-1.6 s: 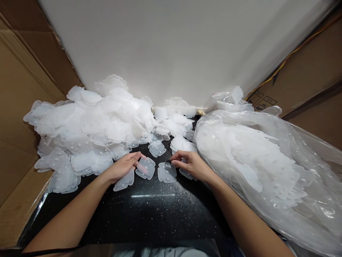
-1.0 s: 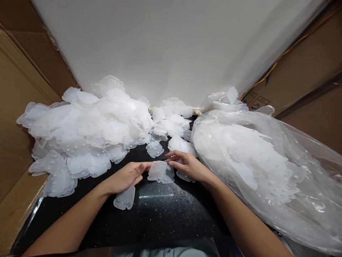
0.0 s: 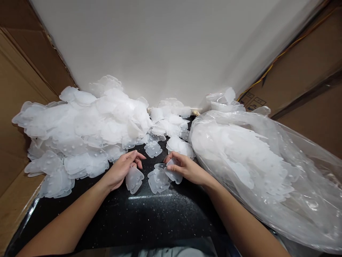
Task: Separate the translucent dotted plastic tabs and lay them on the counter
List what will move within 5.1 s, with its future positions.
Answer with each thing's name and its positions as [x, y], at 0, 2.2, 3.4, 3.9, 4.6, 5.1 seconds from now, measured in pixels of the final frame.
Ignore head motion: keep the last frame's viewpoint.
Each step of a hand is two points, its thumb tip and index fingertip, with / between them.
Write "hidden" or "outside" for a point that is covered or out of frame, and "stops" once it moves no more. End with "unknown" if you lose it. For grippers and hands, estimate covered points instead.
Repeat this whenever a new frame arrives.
translucent dotted plastic tab: hidden hidden [146, 166] [144, 173] [142, 187] [142, 187]
translucent dotted plastic tab: hidden hidden [164, 165] [165, 168] [167, 179] [167, 179]
left hand: [140, 149]/[144, 159] outside [144, 156]/[145, 164] [143, 153]/[146, 158] [148, 171]/[152, 172] [143, 163]/[147, 165]
right hand: [167, 165]/[168, 163] [155, 172]/[148, 155] [169, 149]/[162, 156] [169, 151]/[163, 158] [174, 152]/[169, 159] [174, 151]/[172, 155]

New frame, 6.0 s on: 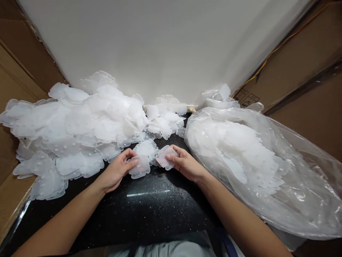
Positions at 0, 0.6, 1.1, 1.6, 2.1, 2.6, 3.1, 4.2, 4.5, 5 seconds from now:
translucent dotted plastic tab: [139, 166] [141, 168] [142, 169] [142, 173] [140, 187] hidden hidden hidden hidden hidden
translucent dotted plastic tab: [166, 157] [163, 164] [166, 165] [163, 167] [144, 183] hidden hidden hidden hidden hidden
translucent dotted plastic tab: hidden hidden hidden hidden hidden hidden [146, 159] [139, 171] stops
translucent dotted plastic tab: hidden hidden hidden hidden hidden hidden [164, 154] [160, 167] [165, 164] [161, 165]
left hand: [141, 159]/[137, 160] [129, 145]/[146, 153] [127, 145]/[146, 155] [129, 146]/[148, 156] [148, 184]/[153, 164] [141, 156]/[141, 150] [139, 156]/[142, 160] [140, 165]/[141, 165] [140, 163]/[137, 171] [142, 163]/[144, 169]
right hand: [166, 155]/[168, 154] [173, 142]/[157, 156] [165, 157]/[166, 160] [164, 160]/[161, 163] [151, 184]/[143, 169] [156, 162]/[157, 153] [166, 154]/[165, 156] [162, 163]/[162, 162] [165, 159]/[167, 162] [165, 156]/[161, 152]

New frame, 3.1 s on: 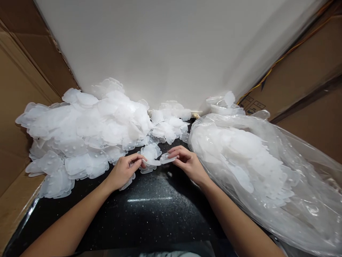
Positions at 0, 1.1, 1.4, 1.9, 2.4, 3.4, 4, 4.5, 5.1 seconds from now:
translucent dotted plastic tab: [151, 162] [144, 173] [146, 174] [145, 175] [145, 176] [145, 178] [144, 181] [140, 185] hidden
translucent dotted plastic tab: [168, 158] [164, 171] [170, 167] [165, 169] [165, 171] [168, 188] [165, 195] [144, 184] hidden
bunch of translucent tabs: [127, 183] [123, 184] [123, 186] [123, 185] [123, 185] [122, 186] [121, 187] [121, 190] [129, 178]
left hand: [144, 159]/[146, 162] [145, 167]/[145, 168] [145, 165]/[142, 173] [147, 166]/[148, 171] [147, 163]/[148, 173] [144, 157]/[147, 170] [143, 158]/[148, 175] [145, 163]/[142, 177] [138, 159]/[137, 151]
right hand: [171, 158]/[170, 160] [166, 166]/[166, 165] [170, 163]/[172, 165] [170, 159]/[166, 156] [171, 156]/[167, 158] [166, 176]/[169, 176] [162, 183]/[166, 185] [143, 178]/[146, 176] [152, 157]/[156, 154]

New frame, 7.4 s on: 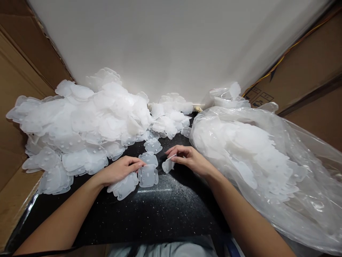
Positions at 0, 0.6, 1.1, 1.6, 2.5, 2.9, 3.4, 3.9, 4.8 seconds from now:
bunch of translucent tabs: [123, 186] [122, 192] [120, 187] [120, 186] [121, 188] [122, 178] [121, 184] [122, 186] [120, 189]
translucent dotted plastic tab: [168, 164] [171, 168] [171, 168] [171, 170] [171, 169] [172, 179] [170, 181] [170, 168] [180, 168]
translucent dotted plastic tab: [148, 176] [146, 184] [145, 183] [144, 187] [140, 187] hidden hidden hidden hidden
translucent dotted plastic tab: [148, 159] [148, 159] [148, 159] [148, 159] [148, 159] [148, 161] [146, 164] [147, 168] [149, 174]
translucent dotted plastic tab: [153, 146] [153, 146] [153, 146] [153, 146] [153, 146] [153, 146] [153, 146] [152, 146] [160, 151]
left hand: [146, 164]/[149, 169] [147, 179]/[148, 170] [145, 165]/[149, 170] [145, 162]/[149, 173] [146, 172]/[144, 177] [140, 162]/[130, 161] [141, 164]/[141, 155] [141, 166]/[139, 168] [144, 171]/[141, 171]
right hand: [170, 158]/[171, 160] [170, 159]/[168, 153] [171, 152]/[169, 152] [171, 155]/[169, 154] [169, 159]/[167, 157] [161, 166]/[155, 160] [157, 172]/[149, 172] [160, 154]/[157, 150] [164, 146]/[169, 153]

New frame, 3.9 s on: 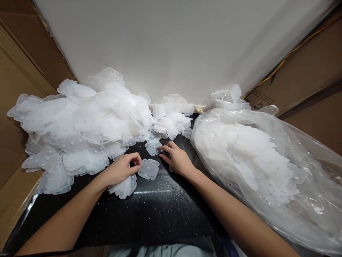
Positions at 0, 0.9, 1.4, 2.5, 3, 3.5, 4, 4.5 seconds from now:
bunch of translucent tabs: [123, 186] [121, 189] [126, 186] [121, 183] [117, 172] [135, 179] hidden hidden
translucent dotted plastic tab: [172, 168] [182, 169] [184, 175] [173, 180] [197, 163] hidden hidden hidden
translucent dotted plastic tab: [149, 168] [151, 174] [150, 174] [142, 172] [131, 163] hidden hidden hidden
translucent dotted plastic tab: [153, 146] [162, 151] [155, 162] [150, 171] [172, 143] hidden hidden hidden
left hand: [143, 166]/[141, 168] [146, 171]/[143, 171] [146, 160]/[150, 164] [139, 163]/[143, 159] [135, 152]/[135, 155] [143, 159]/[143, 153] [188, 123]/[188, 121] [231, 150]/[220, 130]
right hand: [161, 155]/[158, 150] [166, 147]/[170, 153] [162, 157]/[163, 158] [156, 167]/[155, 158] [178, 138]/[182, 140] [171, 142]/[170, 136] [193, 134]/[192, 129] [218, 121]/[222, 119]

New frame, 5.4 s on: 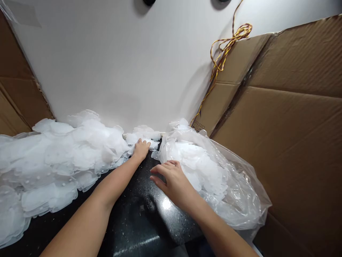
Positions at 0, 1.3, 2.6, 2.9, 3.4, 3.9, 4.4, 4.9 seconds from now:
small pile of translucent tabs: [145, 145] [138, 166] stops
translucent dotted plastic tab: hidden [117, 182] [117, 200] [118, 202] [119, 203] [119, 202] [120, 191] [116, 217]
translucent dotted plastic tab: hidden hidden [141, 198] [142, 199] [141, 200] [141, 199] [140, 188] [140, 215]
left hand: [151, 150]/[150, 145] [112, 178]/[112, 181] [119, 178]/[126, 188] [117, 178]/[126, 188] [118, 179]/[128, 187] [119, 180]/[129, 187] [121, 190]/[128, 183] [117, 188]/[123, 186]
right hand: [152, 178]/[151, 177] [145, 175]/[148, 176] [143, 182]/[142, 185] [143, 182]/[142, 186] [142, 185]/[142, 187] [142, 184]/[142, 187] [144, 181]/[143, 182] [147, 180]/[146, 181]

